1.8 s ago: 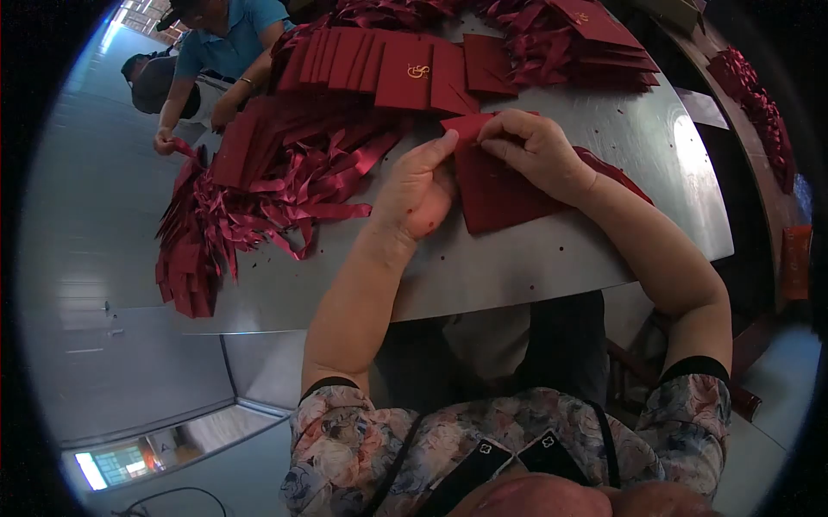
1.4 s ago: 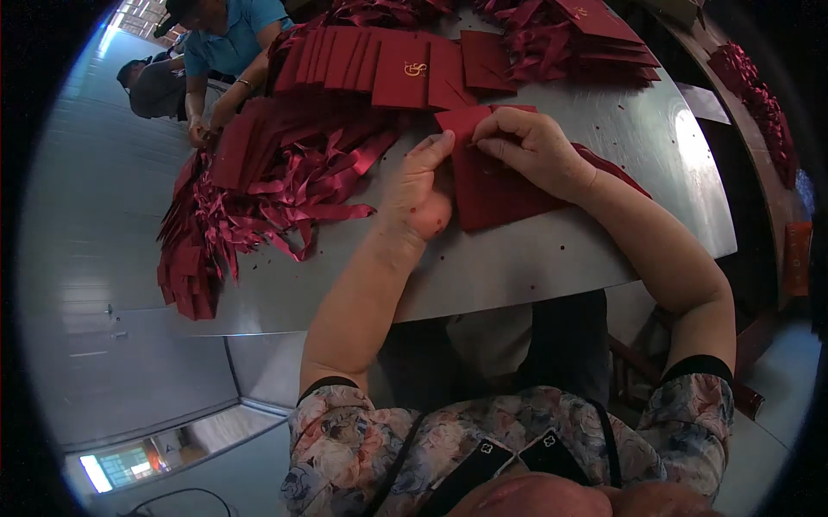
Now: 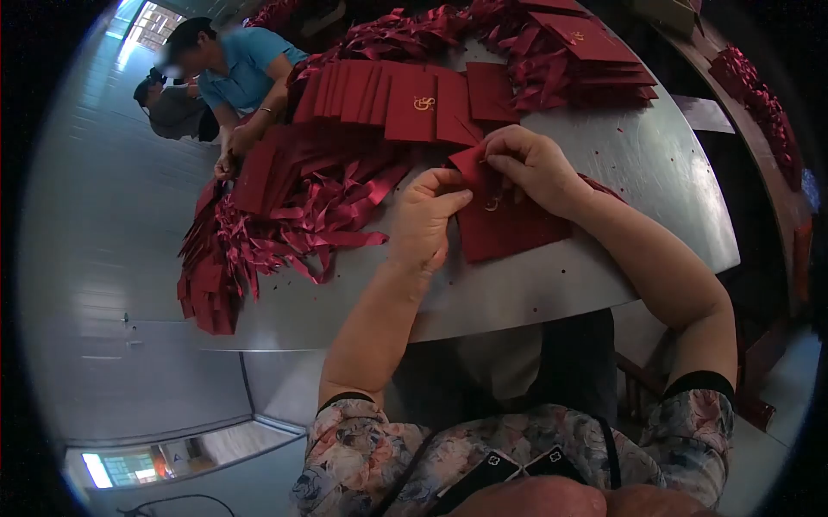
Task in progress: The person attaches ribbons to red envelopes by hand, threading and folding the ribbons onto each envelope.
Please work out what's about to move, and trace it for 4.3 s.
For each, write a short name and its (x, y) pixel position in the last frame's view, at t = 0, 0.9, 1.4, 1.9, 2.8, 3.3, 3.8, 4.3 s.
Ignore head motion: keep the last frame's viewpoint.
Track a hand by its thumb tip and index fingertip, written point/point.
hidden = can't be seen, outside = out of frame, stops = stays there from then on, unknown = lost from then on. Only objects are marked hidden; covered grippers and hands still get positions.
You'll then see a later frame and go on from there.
red paper envelope with gold logo: (507, 213) (507, 209) (508, 210) (512, 215) (516, 214) (517, 222) (529, 213) (543, 227)
red satin ribbon: (602, 189) (600, 188) (605, 195) (616, 200) (617, 196) (618, 205) (633, 210) (639, 199)
left hand: (471, 192)/(468, 172) (463, 176)/(457, 172) (455, 170)/(456, 169) (462, 169)/(465, 168) (466, 172)/(466, 166) (478, 187)/(476, 179) (476, 182)/(483, 167) (486, 200)/(490, 198)
right hand: (496, 160)/(492, 155) (489, 164)/(488, 160) (491, 171)/(490, 165) (495, 174)/(494, 165) (497, 182)/(494, 174) (493, 191)/(495, 183) (499, 171)/(497, 161) (506, 198)/(499, 172)

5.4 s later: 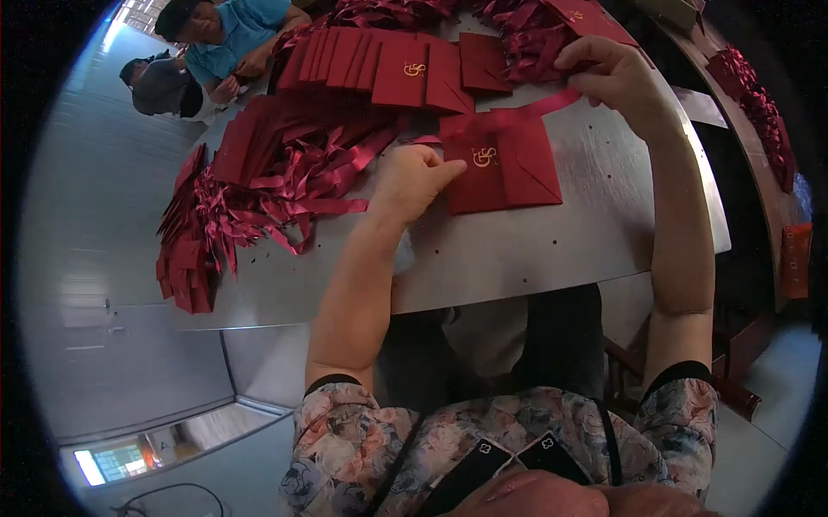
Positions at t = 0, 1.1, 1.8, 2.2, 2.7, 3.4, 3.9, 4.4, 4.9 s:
red paper envelope with gold logo: (501, 162) (487, 138) (489, 136) (490, 135) (500, 127) (511, 125) (507, 134) (523, 148) (514, 151)
red satin ribbon: (528, 112) (480, 113) (485, 110) (486, 110) (488, 107) (496, 111) (496, 110) (518, 121) (524, 144)
left hand: (457, 167)/(442, 179) (451, 152)/(450, 136) (451, 165)/(452, 144) (464, 153)/(464, 146) (473, 156)/(473, 151) (477, 165)/(467, 157) (475, 162)/(482, 155) (481, 175)/(488, 174) (483, 175)/(490, 168)
right hand: (575, 76)/(565, 67) (490, 184)/(489, 179) (483, 163)/(479, 163) (481, 164)/(478, 164) (488, 161)/(491, 152) (498, 173)/(491, 162) (501, 160)/(493, 152) (533, 104)/(551, 104) (513, 92)/(521, 97)

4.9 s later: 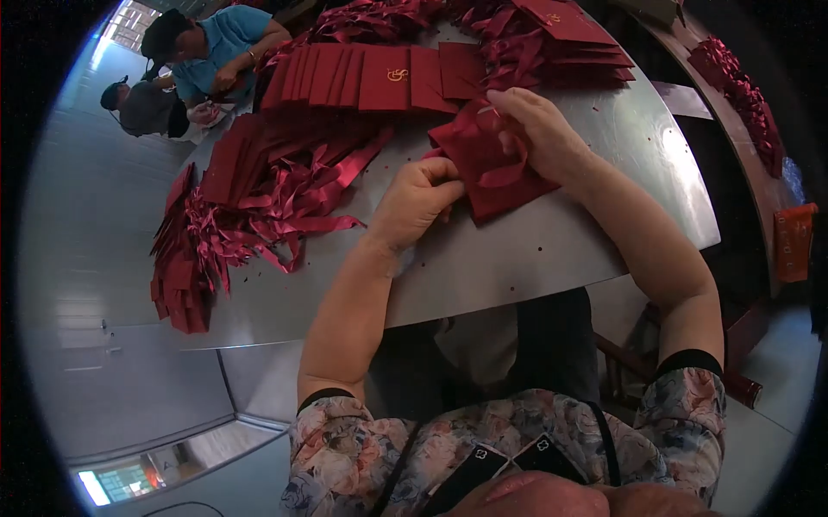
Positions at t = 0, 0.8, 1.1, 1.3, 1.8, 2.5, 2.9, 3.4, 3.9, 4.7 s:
red paper envelope with gold logo: (494, 160) (483, 165) (483, 165) (484, 165) (484, 165) (484, 169) (476, 159) (503, 145) (539, 213) (539, 213)
red satin ribbon: (505, 153) (493, 164) (487, 158) (480, 144) (453, 161) (427, 179) (414, 165) (414, 152) (432, 185) (457, 235)
red satin ribbon: hidden hidden hidden hidden hidden hidden hidden hidden (351, 158) (392, 134)
left hand: (465, 187)/(472, 179) (454, 196)/(459, 189) (452, 196)/(458, 191) (425, 199)/(426, 194) (403, 171)/(399, 150) (388, 204)/(381, 202) (373, 182)/(366, 181) (361, 176)/(357, 171) (459, 197)/(426, 204) (314, 168)/(334, 187)
right hand: (491, 101)/(500, 106) (490, 113)/(482, 94) (487, 117)/(480, 97) (487, 118)/(480, 96) (486, 122)/(475, 100) (486, 118)/(476, 107) (469, 192)/(450, 136) (514, 116)/(499, 84) (366, 149)/(358, 143) (439, 110)/(432, 97)

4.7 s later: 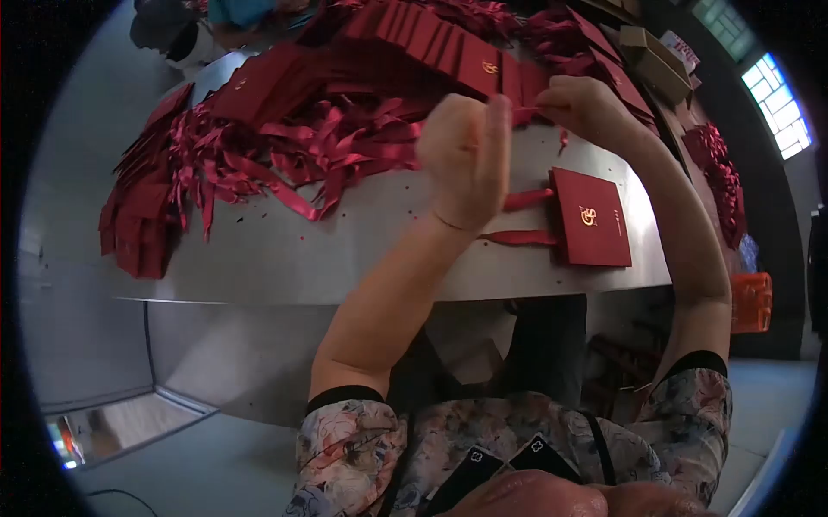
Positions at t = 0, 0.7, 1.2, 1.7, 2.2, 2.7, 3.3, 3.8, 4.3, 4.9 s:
red paper envelope with gold logo: (590, 218) (590, 218) (590, 218) (589, 222) (582, 210) (566, 192) (551, 165) (553, 163) (558, 159) (563, 162)
red satin ribbon: (524, 217) (524, 217) (524, 217) (524, 217) (549, 225) (481, 182) (475, 139) stops
red satin ribbon: (530, 118) (608, 161) (665, 172) (654, 212) (654, 213) (651, 209) (639, 192) stops
left hand: (504, 108)/(493, 134) (439, 75)/(461, 117) (484, 103)/(475, 130) (554, 181)/(548, 187) (566, 167)/(554, 165) (547, 150)/(547, 149) (531, 134)/(522, 131) (538, 129)/(532, 127) (526, 123)/(522, 117) (534, 124)/(532, 124)
right hand: (547, 115)/(542, 103) (514, 193)/(515, 184) (697, 116)/(691, 111) (596, 199)/(599, 191) (586, 181)/(589, 174) (571, 138)/(575, 134) (560, 145)/(561, 137) (556, 145)/(557, 139) stops

